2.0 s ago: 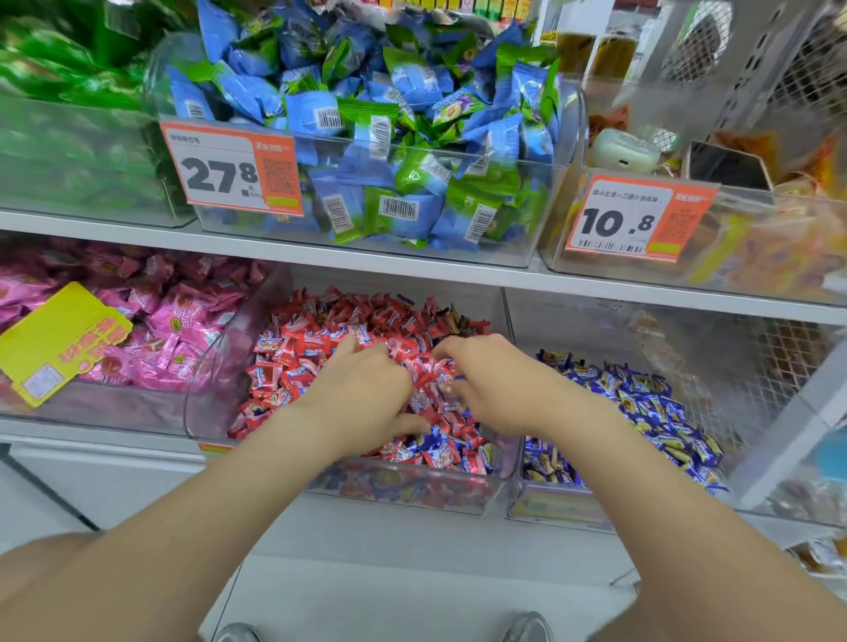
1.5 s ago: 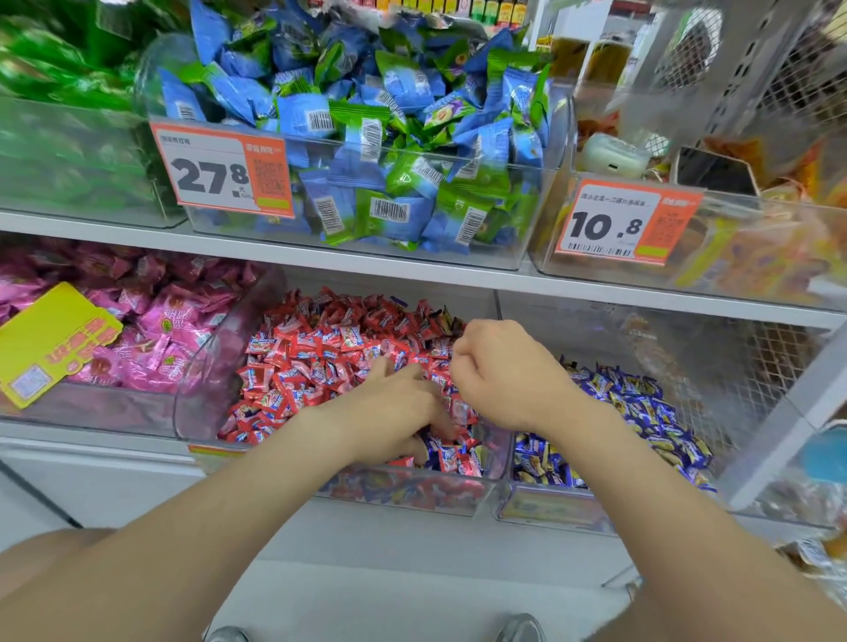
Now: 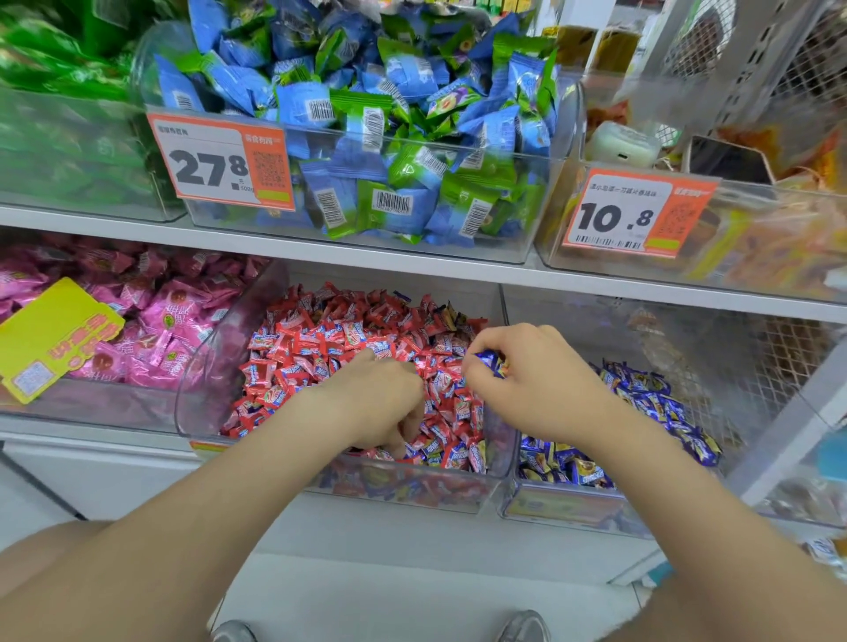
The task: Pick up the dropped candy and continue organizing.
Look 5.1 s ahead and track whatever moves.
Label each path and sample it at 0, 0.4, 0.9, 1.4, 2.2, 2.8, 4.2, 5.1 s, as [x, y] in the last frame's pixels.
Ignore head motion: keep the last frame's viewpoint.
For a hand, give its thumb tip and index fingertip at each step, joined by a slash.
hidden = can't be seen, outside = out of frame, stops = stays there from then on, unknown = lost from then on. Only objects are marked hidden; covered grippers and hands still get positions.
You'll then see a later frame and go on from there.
blue wrapped candies: [488, 360] [477, 358] hidden hidden [606, 379] hidden hidden hidden
blue wrapped candy: hidden [391, 363] hidden hidden [518, 359] [550, 385] hidden hidden
left hand: [407, 447]/[409, 430] [393, 369]/[382, 360] [374, 307]/[373, 317] [389, 313]/[402, 308] [541, 358]/[539, 377] [540, 381]/[552, 376] [358, 454]/[362, 413] [353, 446]/[370, 435]
right hand: [469, 356]/[473, 378] [461, 356]/[446, 361] [452, 329]/[462, 299] [435, 326]/[441, 334] [584, 395]/[585, 370] [582, 395]/[550, 381] [379, 459]/[367, 428] [379, 452]/[415, 418]

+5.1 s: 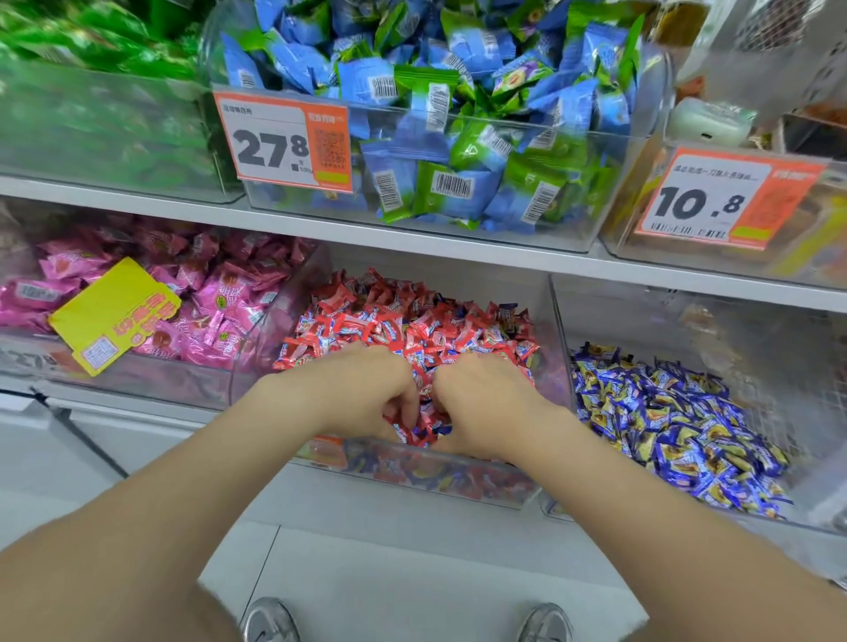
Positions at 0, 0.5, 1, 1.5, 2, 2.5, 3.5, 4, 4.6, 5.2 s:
handful of blue wrapped candies: hidden [456, 409] [474, 361] hidden hidden hidden [462, 355] [479, 424] [484, 371] [483, 346]
left hand: [398, 434]/[414, 424] [379, 404]/[404, 410] [437, 439]/[417, 406] [363, 386]/[376, 383] [390, 430]/[394, 390] [395, 359]/[376, 380] [418, 443]/[435, 427] [411, 375]/[388, 375] [461, 384]/[453, 391] [398, 336]/[365, 359]
right hand: [424, 441]/[462, 409] [467, 414]/[475, 404] [467, 370]/[454, 358] [414, 424]/[429, 402] [416, 408]/[449, 396] [437, 386]/[455, 380] [448, 367]/[486, 366] [466, 455]/[461, 442] [462, 375]/[481, 393] [456, 346]/[471, 369]

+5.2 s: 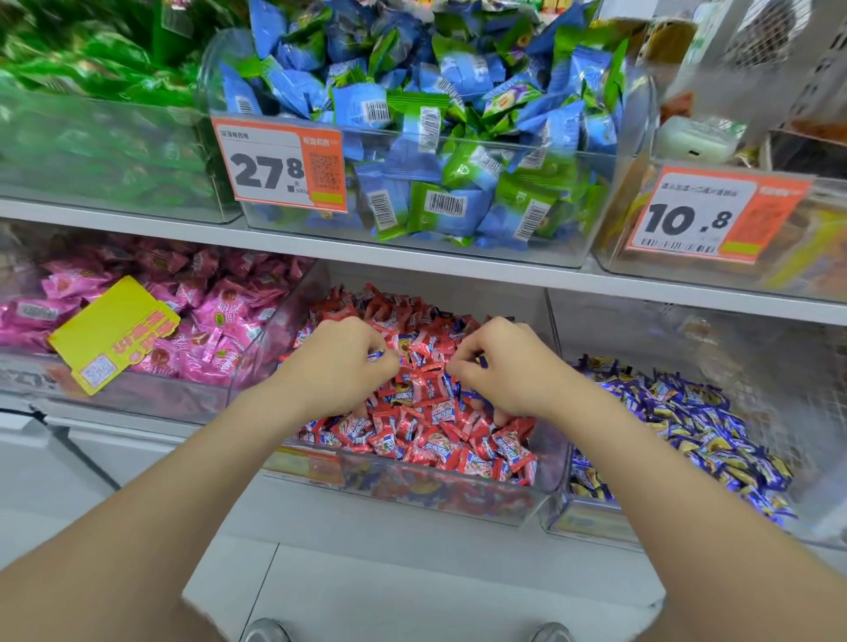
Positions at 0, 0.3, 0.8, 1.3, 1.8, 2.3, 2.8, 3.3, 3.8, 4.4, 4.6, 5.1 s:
handful of blue wrapped candies: [479, 360] hidden hidden hidden hidden [436, 360] [452, 357] [468, 353] [573, 354] hidden hidden hidden
left hand: [395, 351]/[362, 375] [404, 391]/[400, 391] [407, 391]/[415, 377] [388, 313]/[354, 349] [406, 351]/[415, 332] [398, 356]/[395, 344] [389, 310]/[346, 341] [433, 381]/[421, 369] [461, 339]/[450, 358] [677, 378]/[670, 358] [597, 347]/[629, 361] [418, 374]/[455, 352]
right hand: [453, 361]/[468, 383] [462, 384]/[458, 369] [453, 379]/[467, 366] [439, 369]/[438, 360] [420, 411]/[432, 376] [430, 368]/[415, 359] [431, 388]/[431, 358] [454, 371]/[460, 371] [548, 338]/[555, 349] [718, 400]/[683, 378] [673, 384]/[646, 377] [481, 411]/[474, 393]

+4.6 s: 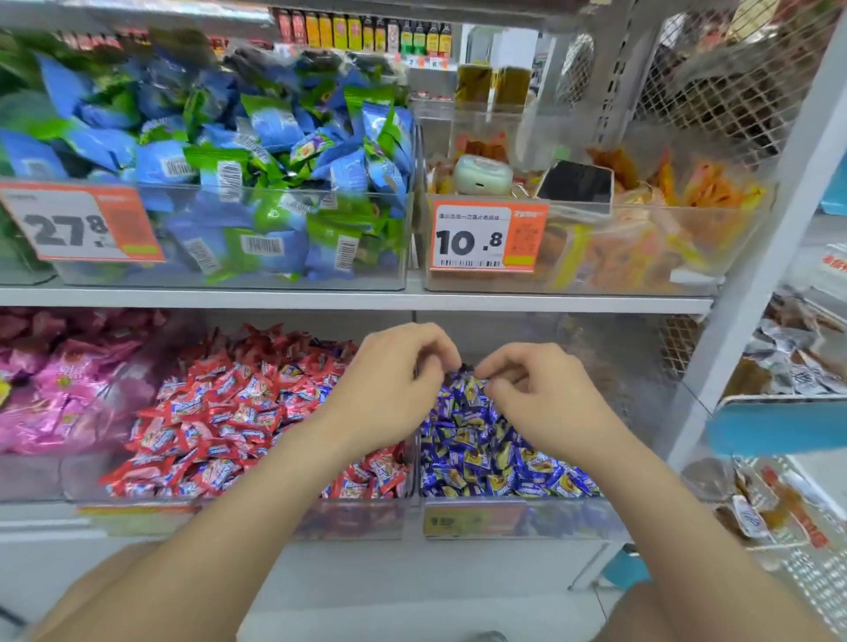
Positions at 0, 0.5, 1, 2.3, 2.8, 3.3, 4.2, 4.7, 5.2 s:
handful of blue and gold candies: hidden hidden [364, 374] hidden hidden hidden [339, 371] [348, 368] [421, 353]
left hand: [429, 358]/[456, 366] [288, 406]/[326, 379] [326, 413]/[319, 400] [330, 385]/[335, 362] [314, 364]/[311, 364] [328, 406]/[331, 388] [300, 419]/[319, 406] [290, 411]/[280, 391] [377, 479]/[385, 437]
right hand: [499, 381]/[477, 378] [351, 433]/[343, 417] [362, 381]/[351, 368] [360, 380]/[366, 360] [370, 391]/[365, 380] [353, 395]/[360, 397] [341, 372]/[349, 385] [322, 365]/[368, 382] [391, 359]/[412, 355]

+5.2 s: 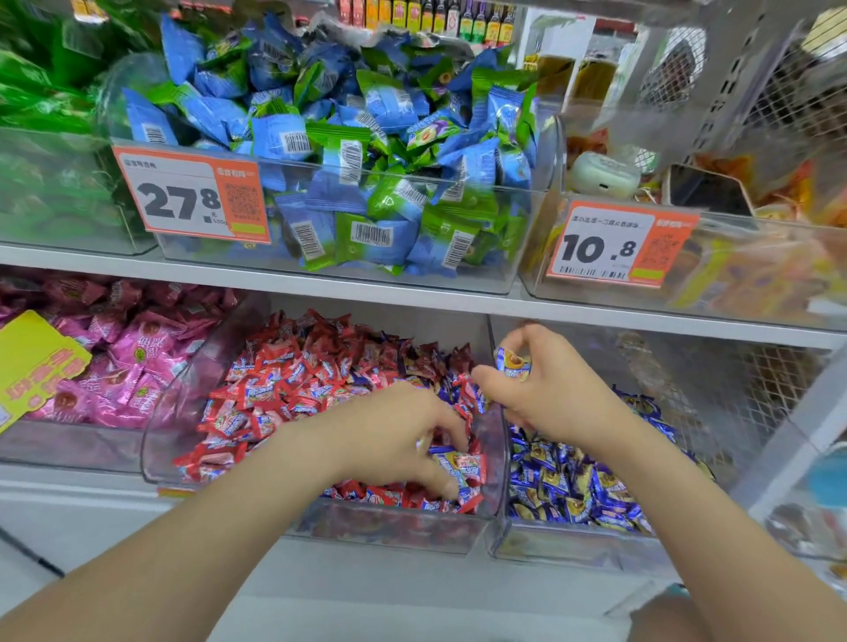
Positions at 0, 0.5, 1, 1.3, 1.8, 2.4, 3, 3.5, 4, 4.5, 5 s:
handful of blue and gold candies: [512, 363] [512, 360] [510, 359] [506, 359] [480, 373] [603, 406] hidden hidden hidden hidden hidden
blue and gold wrapped candy: [450, 469] [423, 408] [414, 385] [408, 370] [398, 344] [586, 386] hidden hidden hidden hidden hidden
left hand: [462, 494]/[466, 448] [450, 425]/[431, 411] [464, 428]/[427, 406] [460, 426]/[439, 416] [443, 359]/[437, 373] [603, 381]/[593, 391] [429, 400]/[435, 386] [363, 359]/[390, 340] [398, 341]/[407, 351] [357, 366]/[374, 366] [361, 407]/[339, 399]
right hand: [479, 366]/[500, 363] [485, 344]/[506, 392] [479, 344]/[507, 389] [475, 347]/[502, 388] [451, 357]/[447, 381] [596, 390]/[589, 395] [511, 395]/[477, 396] [433, 376]/[437, 352] [414, 389]/[404, 384] [415, 408]/[374, 365] [386, 419]/[375, 384]

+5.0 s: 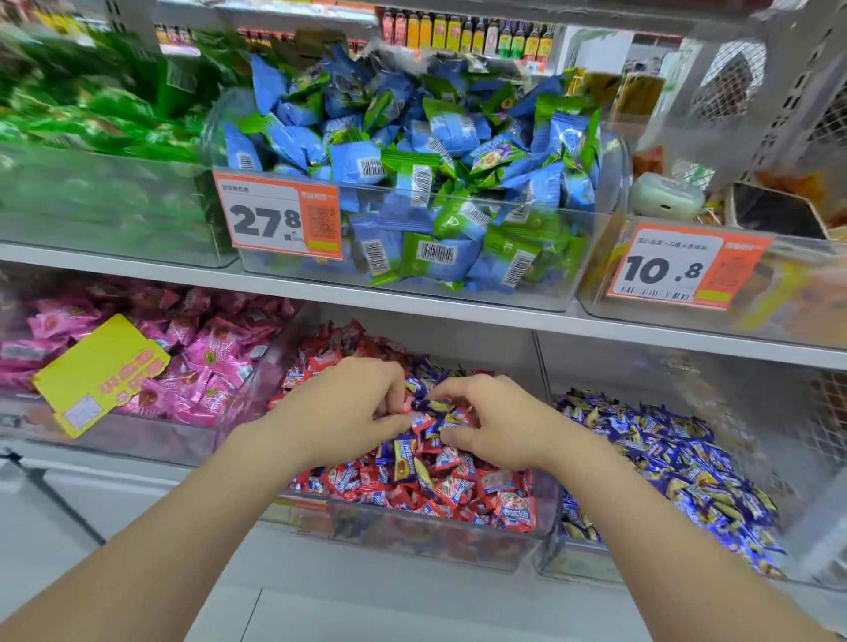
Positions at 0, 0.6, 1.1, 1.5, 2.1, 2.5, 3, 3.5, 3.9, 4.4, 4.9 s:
bunch of blue and gold candies: hidden [464, 377] [489, 386] [509, 393] [500, 399] [485, 404] hidden hidden hidden [460, 372] [459, 383]
blue and gold wrapped candy: hidden hidden hidden hidden [419, 489] [419, 489] [420, 492] [405, 362] stops
left hand: [415, 416]/[394, 408] [392, 399]/[416, 407] [433, 495]/[438, 445] [408, 462]/[439, 452] [401, 506]/[412, 453] [401, 412]/[400, 428] [418, 502]/[419, 472] [413, 360]/[378, 384] [442, 354]/[409, 373] [417, 364]/[403, 374] [422, 369]/[420, 353]
right hand: [437, 429]/[425, 394] [447, 373]/[446, 379] [475, 384]/[452, 379] [474, 384]/[487, 404] [478, 392]/[475, 416] [447, 400]/[477, 425] [451, 424]/[473, 417] [453, 378]/[480, 391] [450, 397]/[471, 392] [437, 378]/[442, 386] [431, 386]/[483, 406]

